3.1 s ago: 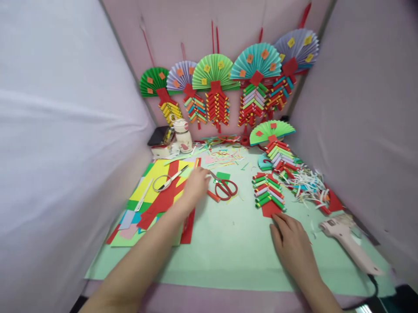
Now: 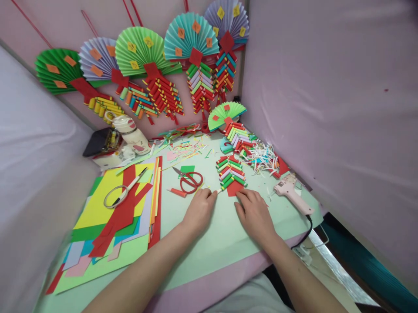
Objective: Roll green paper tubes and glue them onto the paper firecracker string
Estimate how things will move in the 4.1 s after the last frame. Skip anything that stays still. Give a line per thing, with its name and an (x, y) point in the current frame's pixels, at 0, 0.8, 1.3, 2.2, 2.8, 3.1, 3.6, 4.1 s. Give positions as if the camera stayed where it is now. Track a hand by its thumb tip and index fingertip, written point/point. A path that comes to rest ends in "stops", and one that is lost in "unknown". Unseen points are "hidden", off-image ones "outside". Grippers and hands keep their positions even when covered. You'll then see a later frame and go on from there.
white utility knife: (219, 193) (138, 202) (96, 208) (99, 215) stops
small green paper rectangle: (187, 170) (187, 170) (187, 170) (185, 171) (169, 190) (174, 189) (184, 193) (188, 192)
left hand: (214, 199)/(218, 193) (129, 222)/(132, 215) (96, 214)/(94, 210) (202, 207)/(197, 188) (162, 182)/(175, 180) (170, 183)/(178, 181) (179, 187)/(179, 188) (180, 187)/(182, 189)
right hand: (238, 203)/(235, 195) (238, 204)/(236, 195) (228, 200)/(224, 192) (186, 167)/(190, 164) (183, 190)/(177, 193) (182, 184)/(184, 182) (188, 185)/(186, 186) (190, 182)/(191, 186)

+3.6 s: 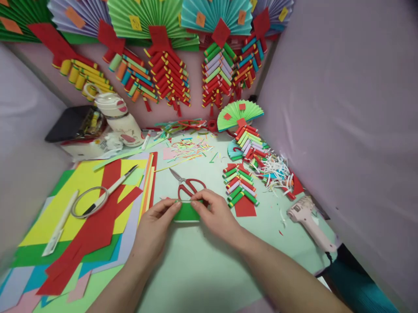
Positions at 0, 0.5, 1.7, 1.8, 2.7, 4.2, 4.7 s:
small green paper rectangle: (187, 212) (192, 212) (190, 221) (190, 220) (191, 223) (188, 218) (192, 213)
left hand: (181, 204)/(179, 202) (183, 205)/(184, 205) (186, 216)/(194, 211) (186, 216)/(195, 211) (187, 217)/(196, 214) (184, 217)/(193, 208) (185, 221)/(195, 208)
right hand: (194, 202)/(190, 204) (197, 198)/(196, 203) (192, 212)/(186, 207) (192, 213)/(186, 208) (193, 212)/(186, 211) (192, 213)/(192, 218) (194, 212)/(194, 219)

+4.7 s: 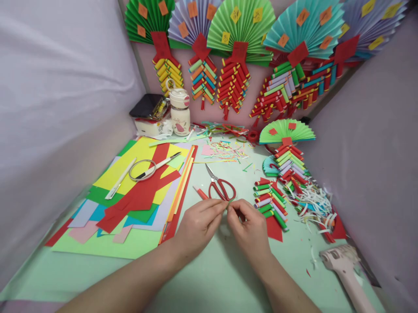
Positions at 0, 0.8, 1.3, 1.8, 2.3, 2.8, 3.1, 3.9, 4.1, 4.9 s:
small green paper rectangle: (227, 209) (222, 216) (224, 213) (223, 214) (225, 215) (225, 215) (223, 216) (221, 220) (219, 225) (217, 224)
left hand: (220, 214)/(231, 205) (221, 210)/(226, 207) (222, 212)/(229, 209) (220, 208)/(223, 207) (217, 203)/(219, 204) (216, 201)/(217, 206) (219, 201)/(218, 205) (219, 206)/(221, 210) (218, 206)/(220, 214) (219, 208)/(223, 214)
right hand: (231, 209)/(229, 215) (229, 210)/(225, 211) (229, 210)/(227, 213) (232, 208)/(232, 208) (232, 204)/(237, 196) (233, 203)/(238, 196) (232, 203)/(237, 197) (229, 209)/(224, 208) (227, 210)/(223, 210) (226, 212)/(223, 212)

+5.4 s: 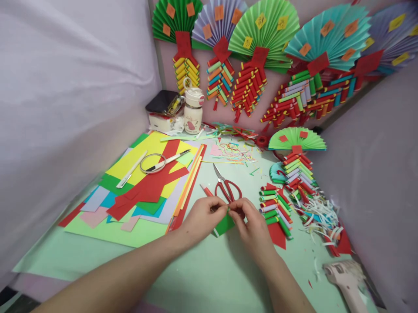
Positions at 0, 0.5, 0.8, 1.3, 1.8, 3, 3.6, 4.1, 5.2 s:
small green paper rectangle: (224, 223) (224, 224) (225, 224) (220, 201) (228, 199) (214, 187) (216, 187) (220, 189) (229, 200)
thin yellow paper strip: hidden hidden hidden hidden hidden (233, 208) (235, 208) (248, 201) (242, 201)
white tape backing strip: hidden hidden (230, 205) (348, 201) hidden hidden hidden hidden hidden
white tape backing strip: hidden hidden (217, 235) (216, 211) (228, 212) (216, 197) (217, 197) (222, 200) (229, 213)
left hand: (226, 208)/(229, 214) (226, 208)/(230, 214) (226, 206)/(228, 212) (216, 187)/(217, 190) (223, 193)/(220, 192) (213, 184)/(214, 188) (214, 184)/(215, 186) (215, 187)/(218, 185) (224, 194)/(228, 190)
right hand: (233, 211)/(231, 213) (233, 211)/(231, 213) (235, 211)/(233, 215) (364, 196)/(361, 197) (240, 201)/(246, 188) (237, 205)/(235, 205) (239, 206)/(244, 205) (247, 200)/(248, 205) (245, 202)/(242, 204)

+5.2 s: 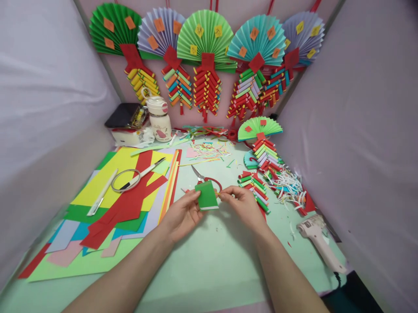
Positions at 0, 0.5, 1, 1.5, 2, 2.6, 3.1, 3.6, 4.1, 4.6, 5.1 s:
small green paper rectangle: (206, 196) (209, 193) (215, 201) (216, 201) (216, 202) (212, 202) (216, 206) (215, 206) (212, 208) stops
thin yellow paper strip: (219, 194) (220, 192) (215, 199) (215, 200) (215, 199) (211, 196) (213, 196) (213, 196) (209, 200) (212, 196) (211, 199)
white tape backing strip: (209, 208) (213, 203) hidden hidden hidden (214, 212) (218, 215) (217, 215) (214, 216) stops
left hand: (201, 192)/(205, 188) (205, 196)/(208, 199) (212, 205)/(220, 201) (213, 206)/(220, 201) (210, 207)/(216, 210) (202, 199)/(209, 206) (205, 201)/(210, 210) (205, 202)/(212, 209) (211, 199)/(207, 193) (206, 196)/(202, 188) (209, 200)/(204, 192)
right hand: (220, 194)/(219, 197) (223, 193)/(220, 194) (213, 200)/(212, 201) (214, 199)/(215, 202) (213, 199)/(218, 203) (221, 195)/(222, 197) (223, 194)/(227, 196) (222, 194)/(227, 197) (219, 197)/(227, 195) (223, 192)/(228, 190) (215, 198)/(220, 190)

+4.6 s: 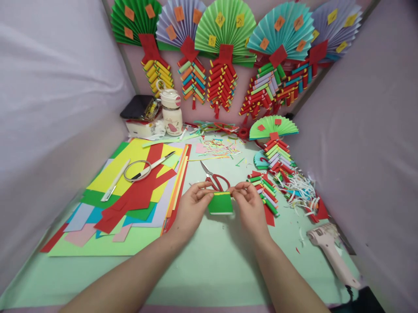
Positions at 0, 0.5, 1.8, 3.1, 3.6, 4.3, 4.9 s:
thin yellow paper strip: (221, 193) (220, 196) (221, 217) hidden (219, 210) (219, 222) (218, 223)
white tape backing strip: (221, 214) (220, 214) (220, 194) (222, 198) (310, 178) hidden hidden
left hand: (216, 192)/(211, 184) (218, 197)/(213, 188) (220, 198)/(218, 199) (219, 202)/(224, 204) (211, 191)/(211, 195) (214, 203)/(216, 204) (213, 204)/(214, 204)
right hand: (234, 189)/(238, 188) (224, 195)/(229, 188) (227, 196)/(223, 193) (227, 198)/(223, 201) (319, 174)/(313, 176) (201, 154)/(201, 155) (207, 139)/(205, 140)

